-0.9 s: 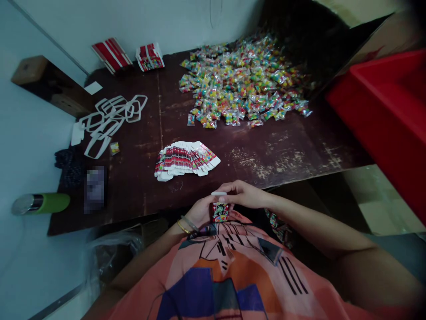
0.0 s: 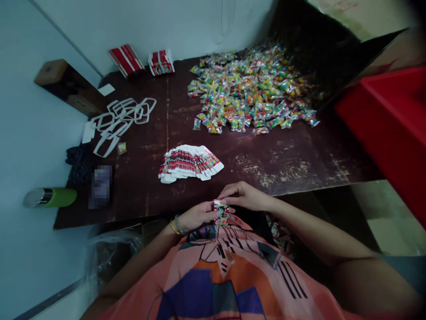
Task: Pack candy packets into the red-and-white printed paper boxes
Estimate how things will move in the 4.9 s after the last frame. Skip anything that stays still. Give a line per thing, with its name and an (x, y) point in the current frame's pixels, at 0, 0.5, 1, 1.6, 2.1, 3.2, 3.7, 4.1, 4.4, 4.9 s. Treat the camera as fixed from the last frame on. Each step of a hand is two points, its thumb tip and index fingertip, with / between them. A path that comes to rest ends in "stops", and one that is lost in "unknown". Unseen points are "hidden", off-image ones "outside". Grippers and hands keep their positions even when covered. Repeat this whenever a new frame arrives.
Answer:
small red-and-white printed paper box: (222, 212) (224, 211) (224, 213) (224, 216) (221, 218) (216, 188) (215, 194) (222, 194) (218, 194) (218, 196)
left hand: (224, 215)/(232, 208) (226, 213)/(231, 212) (224, 208)/(234, 208) (222, 211)/(237, 208) (218, 208)/(225, 206) (221, 196)/(222, 183) (224, 201)/(224, 192) (222, 196)/(227, 193) (218, 191)/(223, 188) (223, 199)/(228, 189)
right hand: (222, 201)/(216, 201) (226, 197)/(221, 201) (223, 202)/(223, 204) (221, 210)/(219, 207) (225, 212)/(215, 209) (226, 184)/(226, 182) (221, 190)/(219, 192) (222, 196)/(218, 189) (223, 195)/(213, 187) (224, 192)/(218, 186)

